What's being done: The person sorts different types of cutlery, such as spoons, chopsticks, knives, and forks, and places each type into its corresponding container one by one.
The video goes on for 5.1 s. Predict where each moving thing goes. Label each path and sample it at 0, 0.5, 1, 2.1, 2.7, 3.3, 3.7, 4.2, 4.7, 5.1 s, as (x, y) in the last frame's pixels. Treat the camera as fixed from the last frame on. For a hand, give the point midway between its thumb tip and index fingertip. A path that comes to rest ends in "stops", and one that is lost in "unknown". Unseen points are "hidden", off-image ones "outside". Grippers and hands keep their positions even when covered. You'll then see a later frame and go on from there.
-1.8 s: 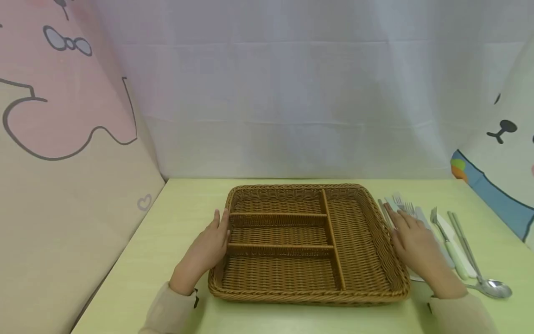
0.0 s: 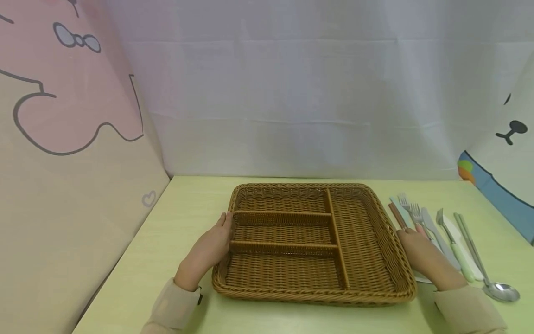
long-handled metal spoon: (397, 227) (397, 227) hidden (402, 214) (378, 221) (368, 236) (367, 236) (364, 238) (362, 238) (366, 243)

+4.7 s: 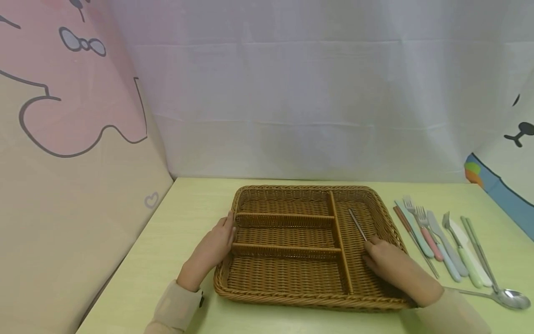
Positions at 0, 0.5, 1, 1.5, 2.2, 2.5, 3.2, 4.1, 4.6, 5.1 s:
right hand: (364, 258) (370, 250) (380, 233) (403, 231) (416, 241) (417, 243) (422, 244) (429, 245) stops

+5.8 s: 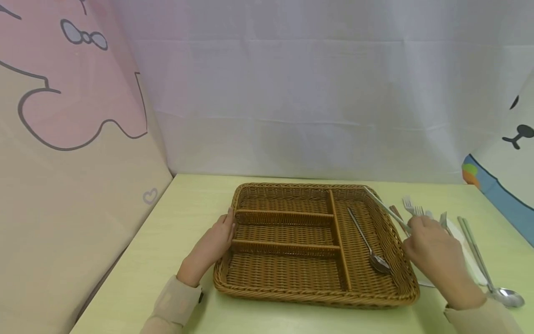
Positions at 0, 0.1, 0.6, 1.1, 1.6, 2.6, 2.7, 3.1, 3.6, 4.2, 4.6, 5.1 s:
light blue knife: (402, 223) (397, 222) (373, 226) (344, 234) (320, 254) (299, 274) stops
right hand: (413, 237) (409, 236) (386, 236) (363, 246) (340, 259) (316, 279) (316, 278) (316, 282) (319, 278) (324, 272) (338, 258) (367, 238)

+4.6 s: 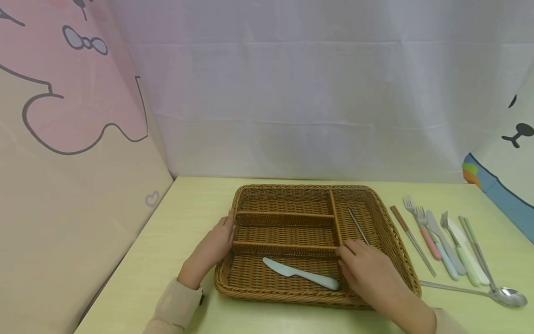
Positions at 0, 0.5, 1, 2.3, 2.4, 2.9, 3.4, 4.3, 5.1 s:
brown-handled metal chopstick: (412, 240) (412, 240) (412, 240) (411, 238) (411, 239) (408, 239) (408, 240) (407, 234) (398, 224)
right hand: (339, 259) (368, 239) (397, 235) (415, 248) (416, 250) (416, 248) (417, 251) (419, 251) (411, 241)

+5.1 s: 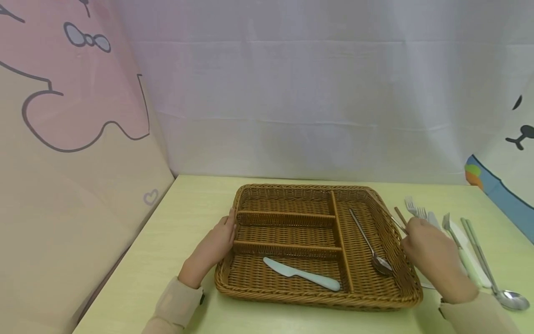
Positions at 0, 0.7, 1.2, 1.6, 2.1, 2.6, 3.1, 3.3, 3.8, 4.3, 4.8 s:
brown-handled metal chopstick: (400, 225) (364, 223) (345, 231) (330, 235) (318, 239) (309, 240) (303, 241) (302, 242) (297, 243) stops
right hand: (413, 243) (384, 235) (363, 235) (344, 238) (328, 238) (318, 236) (312, 238) (313, 242) (314, 249) (314, 236) (329, 225)

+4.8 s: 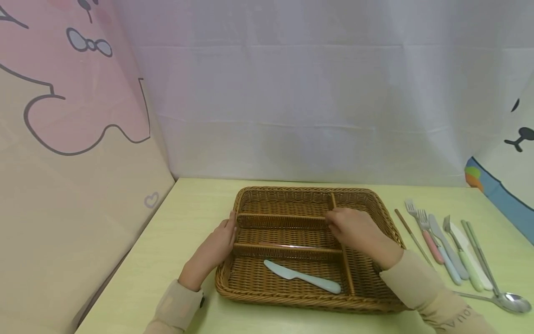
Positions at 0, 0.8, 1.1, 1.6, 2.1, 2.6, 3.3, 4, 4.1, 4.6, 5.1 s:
brown-handled metal chopstick: (417, 244) (417, 244) (417, 244) (411, 233) (411, 235) (412, 238) (412, 235) (407, 225) (404, 223) (386, 218) (360, 219)
right hand: (329, 227) (384, 218) (402, 226) (414, 240) (419, 242) (418, 244) (417, 243) (410, 234) (406, 231) (392, 226) (368, 222)

